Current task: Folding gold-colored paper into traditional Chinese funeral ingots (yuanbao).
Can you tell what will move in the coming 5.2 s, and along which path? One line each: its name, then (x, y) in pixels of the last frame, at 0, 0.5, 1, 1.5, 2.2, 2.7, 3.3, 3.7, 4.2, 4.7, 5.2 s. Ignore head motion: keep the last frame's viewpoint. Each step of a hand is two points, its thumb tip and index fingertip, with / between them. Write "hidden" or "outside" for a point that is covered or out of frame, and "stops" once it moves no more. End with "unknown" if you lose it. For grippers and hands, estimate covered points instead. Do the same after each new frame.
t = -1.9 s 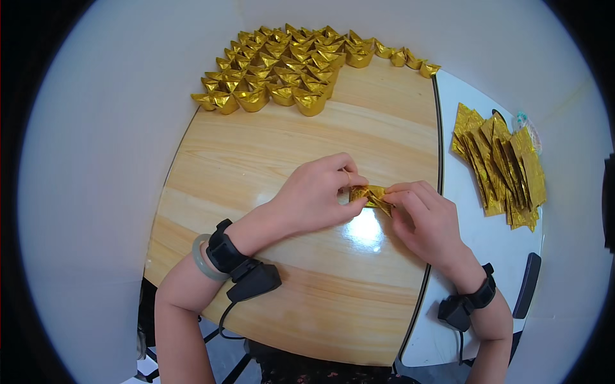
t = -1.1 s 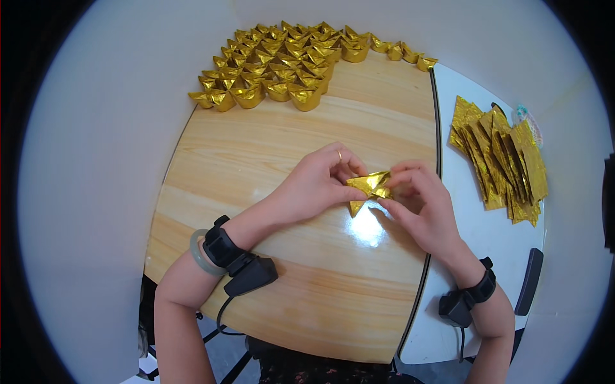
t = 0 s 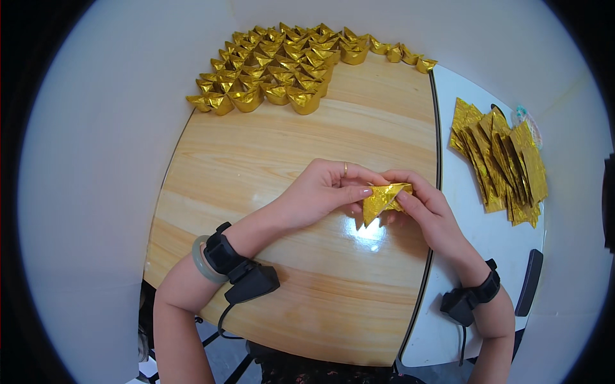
gold paper ingot: (384, 201) (382, 213) (389, 191) (393, 196) (392, 207) (394, 213) (384, 228) (384, 230) stops
left hand: (368, 192)/(383, 185) (379, 209)/(380, 202) (374, 180)/(375, 185) (370, 174)/(377, 188) (375, 175)/(384, 190) (372, 192)/(381, 195) (366, 237)/(372, 228) (368, 236)/(371, 228) (364, 241)/(373, 229) (361, 239)/(371, 230) (361, 239)/(367, 230)
right hand: (397, 196)/(382, 173) (397, 193)/(387, 176) (415, 173)/(384, 167) (410, 174)/(394, 183) (414, 190)/(392, 170) (410, 193)/(398, 179) (403, 202)/(397, 185) (408, 239)/(409, 231) (407, 244)/(402, 235) (404, 243)/(401, 231) (402, 249)/(401, 235)

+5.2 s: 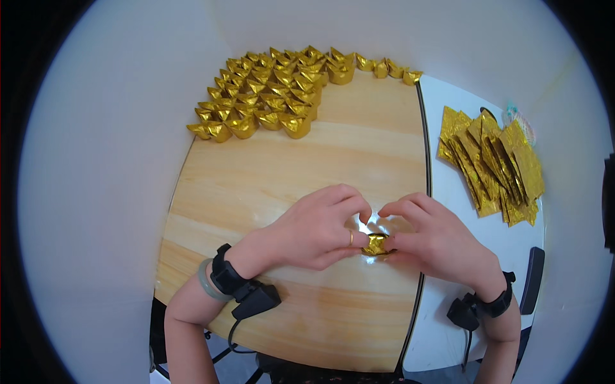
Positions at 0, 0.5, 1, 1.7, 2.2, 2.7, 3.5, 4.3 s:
gold paper ingot: (376, 244) (352, 196) (336, 90) (332, 84) (339, 83) stops
gold foil paper sheet: (528, 166) (528, 166) (528, 166) (528, 166) (524, 168) (531, 143) (382, 198) (380, 207)
left hand: (358, 252)/(362, 244) (336, 202)/(339, 195) (322, 89)/(326, 88) (327, 70)/(324, 67) (382, 183)/(384, 181) (367, 187)/(375, 185) (340, 194)/(349, 187) (326, 195)/(333, 179)
right hand: (396, 259)/(394, 246) (403, 216)/(403, 193) (379, 230)/(374, 199) (371, 227)/(371, 192) (497, 169)/(515, 164) (544, 141)/(530, 139) (415, 191)/(409, 183) (422, 199)/(417, 194)

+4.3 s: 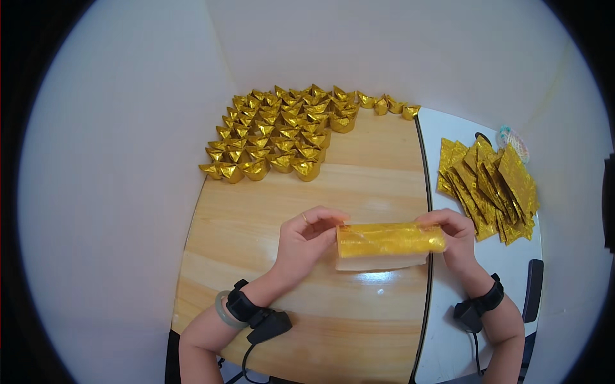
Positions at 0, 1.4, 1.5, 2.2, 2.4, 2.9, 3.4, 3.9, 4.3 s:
gold foil paper sheet: (387, 245) (379, 246) (380, 245) (378, 248) (371, 246) (366, 237) (365, 246) (362, 247) (369, 254)
left hand: (336, 234)/(342, 219) (348, 254)/(344, 234) (349, 254)/(345, 231) (356, 266)/(367, 253) (359, 276)/(377, 269) (345, 258)/(354, 252) (356, 269)/(367, 264) (363, 270)/(359, 261) (359, 275)/(364, 269)
right hand: (424, 232)/(419, 227) (404, 253)/(407, 226) (404, 253)/(408, 223) (407, 255)/(400, 240) (396, 263)/(391, 248) (405, 257)/(395, 247) (397, 273)/(391, 260) (392, 281)/(390, 267) (389, 280)/(382, 268)

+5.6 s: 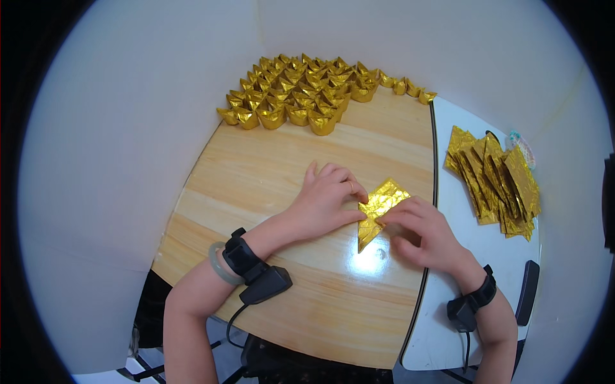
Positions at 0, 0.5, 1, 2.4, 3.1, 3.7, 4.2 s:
gold foil paper sheet: (380, 209) (381, 207) (377, 215) (379, 229) (374, 228) (376, 220) (376, 218)
left hand: (359, 218)/(360, 202) (351, 210)/(363, 202) (349, 212)/(362, 216) (358, 241)/(380, 244) (358, 230)/(371, 204) (358, 227)/(360, 209) (356, 234)/(360, 217)
right hand: (397, 245)/(384, 226) (411, 217)/(406, 185) (416, 223)/(398, 222) (393, 219)/(399, 211) (395, 227)/(405, 211) (398, 220)/(408, 215) (414, 223)/(406, 217)

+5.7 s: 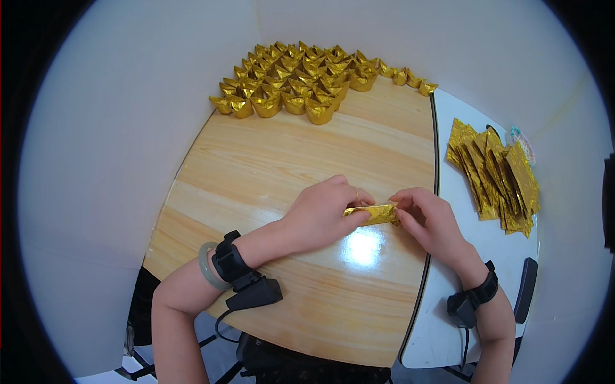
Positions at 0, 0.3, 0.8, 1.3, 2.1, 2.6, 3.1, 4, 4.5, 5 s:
left hand: (364, 221)/(363, 210) (361, 211)/(366, 199) (361, 211)/(371, 206) (356, 218)/(370, 215) (356, 212)/(372, 200) (357, 216)/(369, 201) (359, 218)/(372, 204) (338, 214)/(372, 227) unknown
right hand: (398, 214)/(396, 202) (398, 211)/(393, 200) (393, 210)/(390, 201) (398, 208)/(392, 196) (393, 222)/(386, 203) (398, 234)/(389, 218) (415, 223)/(405, 192) (397, 257)/(384, 239) (409, 239)/(394, 228) (390, 227)/(391, 217)

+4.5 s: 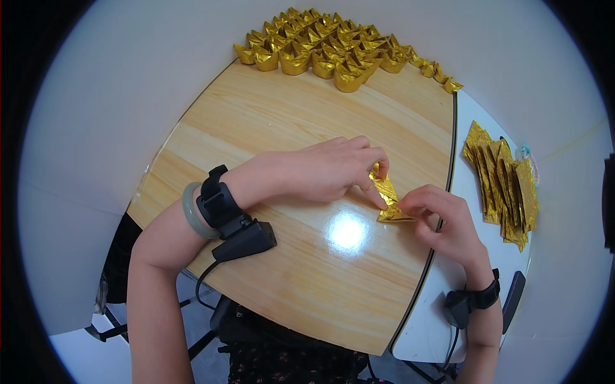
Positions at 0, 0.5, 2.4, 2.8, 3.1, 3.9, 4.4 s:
right hand: (417, 225)/(405, 210) (399, 209)/(401, 199) (395, 220)/(403, 196) (401, 209)/(406, 192) (402, 212)/(405, 195) (398, 200)/(405, 182) (397, 203)/(407, 178)

